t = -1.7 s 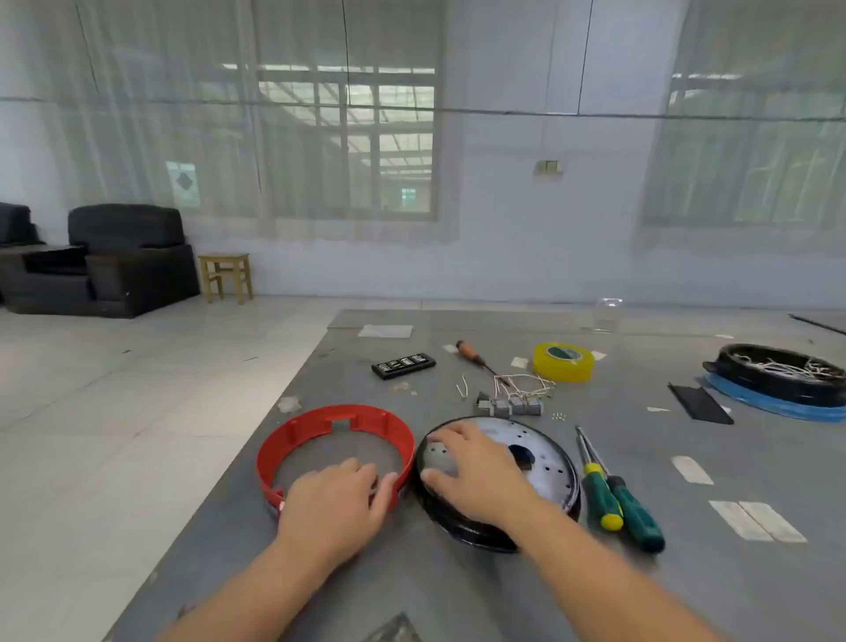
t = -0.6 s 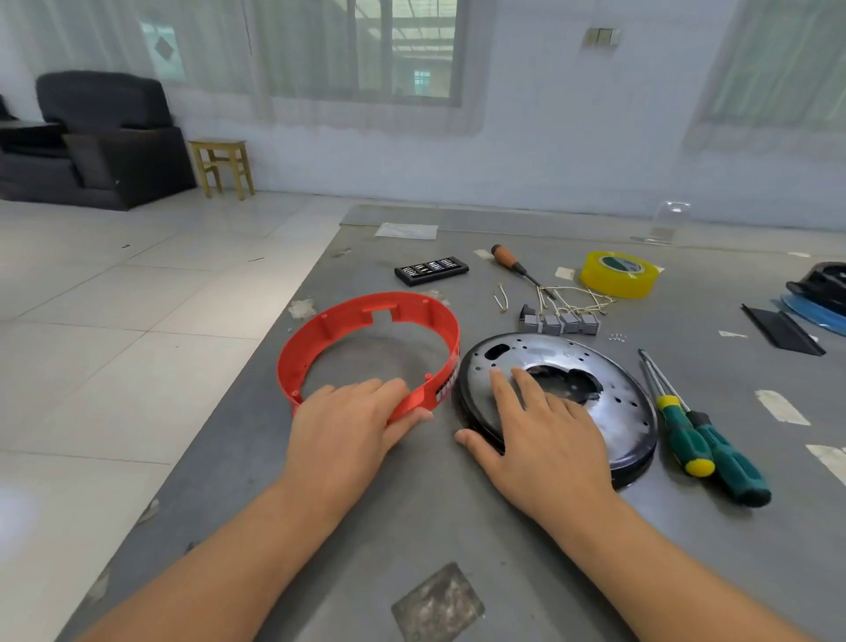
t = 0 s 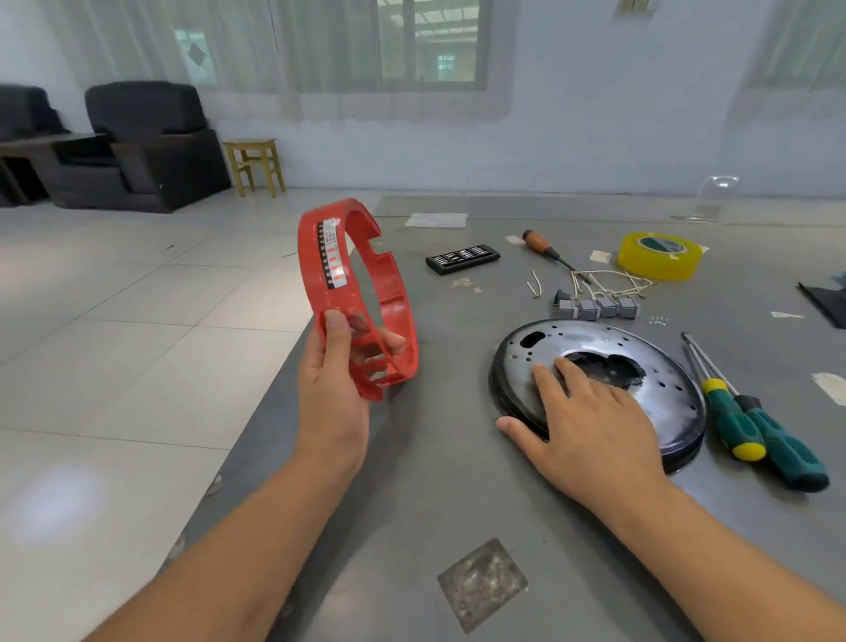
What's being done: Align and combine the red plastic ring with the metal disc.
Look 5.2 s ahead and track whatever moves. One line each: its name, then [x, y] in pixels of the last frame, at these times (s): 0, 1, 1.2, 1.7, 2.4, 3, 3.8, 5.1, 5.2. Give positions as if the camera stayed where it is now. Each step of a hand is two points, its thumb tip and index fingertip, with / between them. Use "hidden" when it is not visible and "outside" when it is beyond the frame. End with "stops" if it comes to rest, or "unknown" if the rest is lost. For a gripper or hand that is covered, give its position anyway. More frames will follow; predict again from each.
red plastic ring: [358, 299] [401, 295] [421, 311] [393, 372] [402, 376] [415, 371] [440, 385] [500, 415] [500, 415]
perforated metal disc: [598, 389] [598, 389] [598, 389] [598, 389] [598, 389] [618, 370] [555, 365] [485, 338] [485, 330]
left hand: [333, 311]/[368, 312] [387, 327]/[406, 331] [445, 368]/[430, 384] [492, 427]/[445, 401] [368, 353]/[363, 393] [374, 366]/[374, 398] [376, 357]/[389, 351] [381, 343]/[408, 292] [373, 344]/[395, 288]
right hand: [503, 415]/[539, 371] [502, 417]/[537, 371] [495, 419]/[538, 361] [492, 426]/[564, 371] [508, 418]/[548, 376] [538, 396]/[586, 374] [506, 413]/[530, 361] [507, 423]/[528, 305] [535, 416]/[569, 292]

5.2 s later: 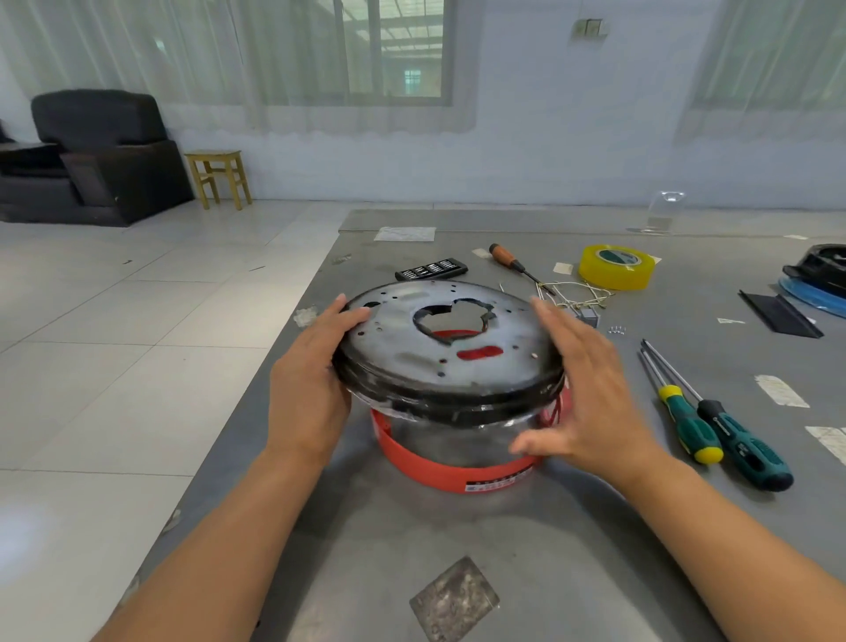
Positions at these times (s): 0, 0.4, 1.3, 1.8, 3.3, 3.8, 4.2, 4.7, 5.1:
perforated metal disc: [452, 347] [476, 267] [474, 330] [470, 343] [451, 369] [455, 370] [456, 376] [455, 379] [456, 384]
left hand: [341, 364]/[362, 308] [388, 307]/[379, 318] [373, 337]/[405, 342] [485, 427]/[469, 363] [447, 449]/[442, 448] [444, 458]/[446, 453] stops
right hand: [502, 431]/[531, 308] [559, 313]/[553, 305] [534, 430]/[561, 356] [523, 438]/[558, 377] [514, 454]/[529, 384] [517, 441]/[530, 427] [517, 449]/[530, 436] stops

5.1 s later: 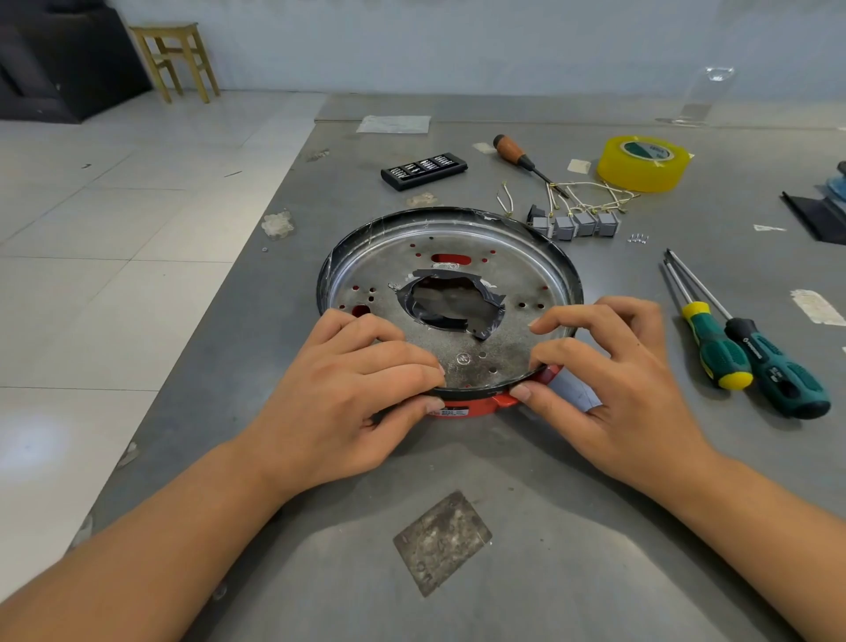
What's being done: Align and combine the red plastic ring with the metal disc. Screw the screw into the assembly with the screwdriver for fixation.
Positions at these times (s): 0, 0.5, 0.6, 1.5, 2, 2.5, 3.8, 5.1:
left hand: [434, 390]/[435, 380] [432, 390]/[434, 378] [432, 390]/[432, 378] [444, 388]/[440, 378] [446, 390]/[439, 383] [465, 403]/[439, 383] [482, 392]/[431, 385] [459, 399]/[442, 377]
right hand: [515, 382]/[530, 365] [515, 382]/[528, 366] [515, 381]/[528, 365] [517, 383]/[529, 365] [518, 383]/[528, 366] [521, 380]/[527, 363] [633, 237]/[625, 236] [463, 342]/[453, 337]

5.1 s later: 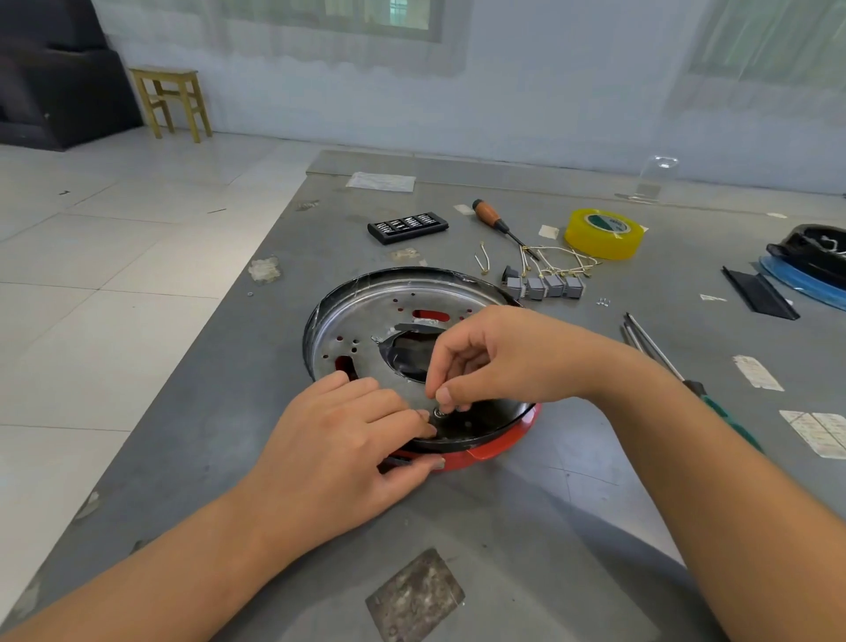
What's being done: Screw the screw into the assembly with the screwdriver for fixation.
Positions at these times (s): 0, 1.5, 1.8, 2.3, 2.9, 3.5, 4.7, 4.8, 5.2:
green and yellow screwdriver: [633, 342] [633, 342] [633, 342] [638, 342] [641, 343] [649, 363] [524, 342] [512, 329] [523, 282]
small silver screw: [438, 413] [438, 435] [437, 437] [447, 433] stops
left hand: [437, 452]/[421, 430] [442, 446]/[409, 427] [441, 452]/[409, 428] [443, 452]/[411, 432] [447, 462]/[441, 432] [455, 448]/[445, 433] [389, 333]/[404, 306] [386, 335]/[399, 324] [424, 354]/[434, 326]
right hand: [442, 396]/[433, 391] [438, 432]/[435, 429] [438, 434]/[439, 430] [445, 415]/[434, 415] [639, 353]/[657, 353] [648, 364]/[662, 366] [505, 337]/[486, 315] [510, 308]/[499, 283] [496, 272]/[558, 207]

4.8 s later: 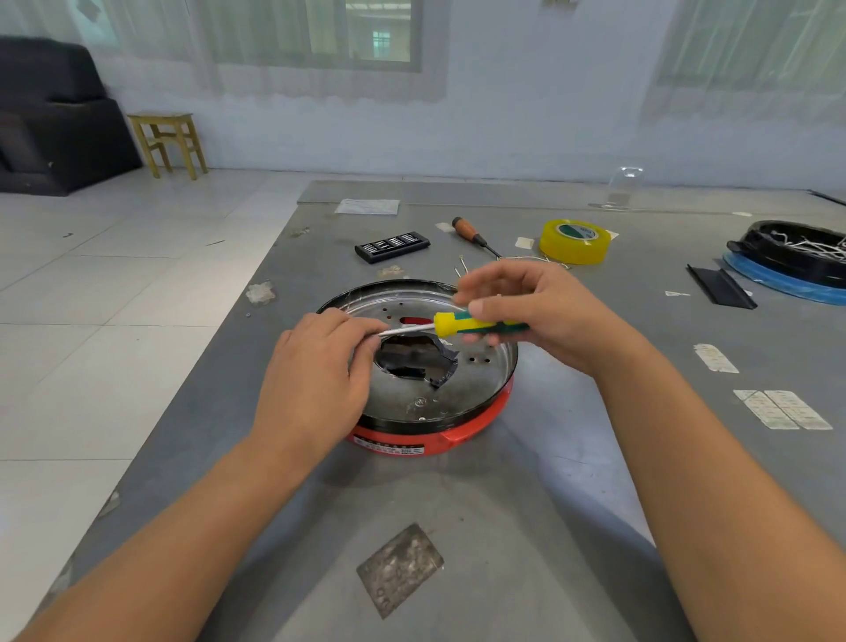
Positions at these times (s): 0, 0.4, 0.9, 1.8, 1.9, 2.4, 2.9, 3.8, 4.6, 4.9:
green and yellow screwdriver: [460, 323] [466, 284] [470, 284] [447, 289] [446, 288] [422, 301] [411, 333] [413, 345] [431, 333] [414, 349]
left hand: [367, 341]/[379, 331] [397, 353]/[407, 329] [414, 441]/[408, 415] [406, 436]/[411, 425] [409, 439]/[413, 425] [413, 440]/[413, 425] [411, 438]/[414, 417] [412, 439]/[417, 412] [413, 436]/[413, 412] [426, 442]/[414, 419]
right hand: [471, 310]/[461, 290] [458, 280]/[511, 222] [461, 277]/[492, 209] [438, 288]/[458, 196] [434, 291]/[457, 200] [420, 246]/[401, 182] [377, 238]/[354, 191] [382, 238]/[386, 245] [399, 252]/[424, 248] [401, 265]/[379, 231]

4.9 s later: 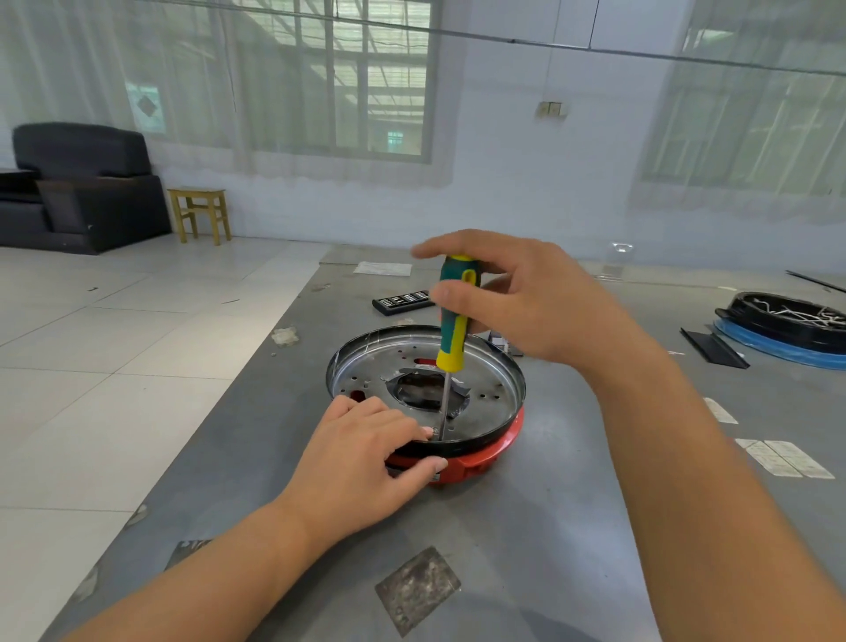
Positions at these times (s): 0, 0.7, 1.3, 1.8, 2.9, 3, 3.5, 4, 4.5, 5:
green and yellow screwdriver: [453, 336] [461, 332] [456, 339] [454, 337] [455, 339] [456, 340] [459, 339] [459, 339] [510, 299] [606, 374]
right hand: [435, 288]/[418, 262] [465, 260]/[421, 242] [423, 279]/[430, 275] [430, 267]/[422, 270] [437, 272]/[425, 269] [431, 271]/[437, 277] [436, 292]/[444, 274] [432, 289]/[451, 270] [515, 240]/[525, 231] [600, 373]/[620, 362]

